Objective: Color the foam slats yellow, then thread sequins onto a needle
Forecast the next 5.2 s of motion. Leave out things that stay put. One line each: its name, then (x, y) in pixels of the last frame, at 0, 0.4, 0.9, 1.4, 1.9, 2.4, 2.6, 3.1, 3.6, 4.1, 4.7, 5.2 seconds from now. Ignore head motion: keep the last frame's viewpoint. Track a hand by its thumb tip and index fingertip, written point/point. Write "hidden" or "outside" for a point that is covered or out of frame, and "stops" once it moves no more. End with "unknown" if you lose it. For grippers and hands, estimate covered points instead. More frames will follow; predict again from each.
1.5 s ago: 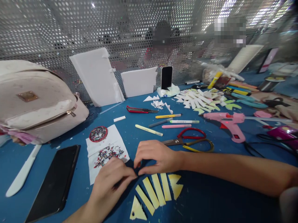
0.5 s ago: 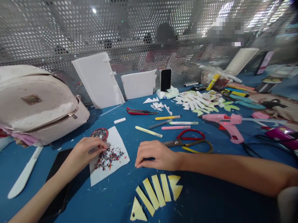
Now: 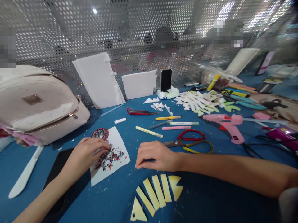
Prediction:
thin needle with thread and strung sequins: (136, 168) (136, 168) (136, 169) (136, 169) (136, 169) (136, 169) (136, 169) (136, 169) (136, 170) (136, 166) (135, 160) (135, 159)
left hand: (107, 148)/(108, 150) (108, 148)/(109, 151) (109, 148)/(109, 151) (109, 148)/(109, 151) (108, 148)/(107, 150) (120, 159)/(122, 162) (120, 158)/(121, 162) (118, 158)/(122, 162) (117, 155)/(119, 159) (125, 162)/(125, 159) (124, 164)/(124, 158) (124, 163)/(123, 157)
right hand: (137, 168)/(138, 170) (137, 168)/(138, 170) (137, 169)/(138, 171) (137, 169)/(138, 170) (137, 169)/(138, 171) (137, 170)/(138, 171) (137, 170)/(138, 171) (137, 170)/(138, 171) (137, 170)/(138, 171) (138, 166)/(139, 167) (138, 159)/(143, 162) (137, 159)/(142, 161)

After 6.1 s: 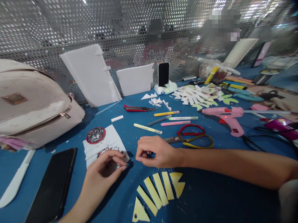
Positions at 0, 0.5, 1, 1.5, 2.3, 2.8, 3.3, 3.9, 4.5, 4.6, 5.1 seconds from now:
thin needle with thread and strung sequins: (134, 159) (134, 163) (134, 169) (134, 172) (138, 180) (136, 151) (136, 176) (136, 163) stops
left hand: (124, 164)/(122, 157) (121, 164)/(120, 160) (127, 169)/(129, 160) (133, 170)/(132, 164) (136, 182)/(138, 189) (139, 203)/(146, 209) (131, 179)/(135, 188) (116, 160)/(118, 160) (118, 157)/(118, 161) (117, 156)/(117, 161) (119, 157)/(121, 159)
right hand: (137, 159)/(141, 161) (136, 163)/(141, 164) (136, 167)/(139, 168) (135, 175)/(134, 170) (138, 179)/(137, 177) (139, 151)/(138, 152) (138, 177)/(136, 173) (136, 164)/(137, 163) stops

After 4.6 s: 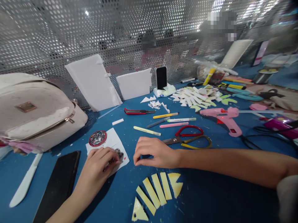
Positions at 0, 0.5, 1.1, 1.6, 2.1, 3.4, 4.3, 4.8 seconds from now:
thin needle with thread and strung sequins: (135, 165) (135, 165) (134, 166) (135, 166) (134, 166) (134, 163) (133, 168) (134, 176)
left hand: (117, 158)/(117, 162) (119, 159)/(121, 160) (119, 158)/(119, 163) (117, 155)/(115, 158) (125, 171)/(127, 167) (125, 170)/(127, 162) (130, 171)/(129, 162) (133, 173)/(131, 161)
right hand: (135, 165)/(136, 165) (135, 166)/(136, 165) (135, 166)/(136, 166) (135, 166)/(136, 165) (137, 164)/(138, 164) (136, 161)/(139, 162) (136, 168)/(137, 168) (135, 176)/(133, 172)

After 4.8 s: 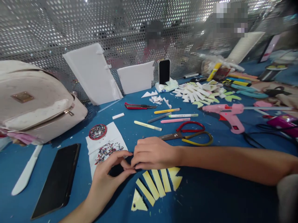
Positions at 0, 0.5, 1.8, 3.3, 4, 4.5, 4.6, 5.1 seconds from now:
thin needle with thread and strung sequins: (134, 168) (135, 169) (135, 168) (136, 167) (138, 174) (140, 172) (139, 169) (138, 147)
left hand: (134, 166)/(132, 155) (136, 168)/(133, 154) (133, 167)/(133, 173) (128, 170)/(123, 158) (135, 169)/(134, 174) (137, 169)/(138, 172) (137, 172)/(138, 175) (141, 197)/(158, 199)
right hand: (136, 169)/(133, 165) (136, 164)/(137, 165) (137, 169)/(136, 166) (140, 163)/(142, 165) (137, 176)/(140, 170) (138, 173)/(140, 170) (138, 169)/(140, 169) (139, 147)/(140, 146)

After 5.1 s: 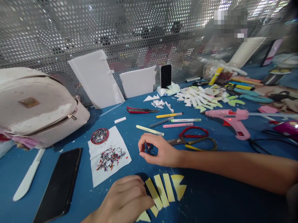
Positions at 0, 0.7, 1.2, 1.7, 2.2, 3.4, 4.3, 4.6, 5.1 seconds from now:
thin needle with thread and strung sequins: (141, 153) (138, 160) (135, 160) (137, 153) (137, 142) (136, 137) (134, 134) (142, 120) (138, 129)
left hand: (144, 207)/(161, 210) (132, 162)/(137, 167) (129, 159)/(132, 160) (130, 150)/(134, 149) (130, 141)/(134, 141) (129, 142)/(134, 144) (129, 142)/(136, 142) (114, 139)/(119, 130) (105, 150)/(106, 152)
right hand: (141, 153)/(143, 153) (141, 159)/(141, 160) (139, 162)/(137, 162) (136, 154)/(138, 161) (136, 142)/(133, 147) (143, 135)/(135, 134) (137, 127)/(134, 126) (143, 117)/(140, 115) (137, 128)/(138, 127)

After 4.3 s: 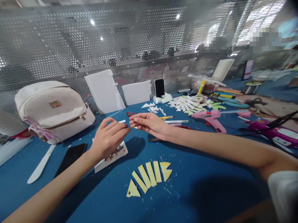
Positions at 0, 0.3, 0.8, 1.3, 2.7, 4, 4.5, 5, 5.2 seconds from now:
thin needle with thread and strung sequins: (130, 125) (136, 114) (133, 122) (127, 131) stops
left hand: (126, 131)/(132, 131) (115, 129)/(119, 123) (107, 143)/(107, 146) (108, 145)/(109, 147) (109, 146)/(109, 148) (108, 146)/(109, 149) (106, 149)/(106, 153) (108, 151)/(107, 155) (108, 151)/(108, 155)
right hand: (132, 119)/(130, 118) (136, 112)/(135, 111) (132, 120)/(133, 121) (126, 130)/(127, 131) stops

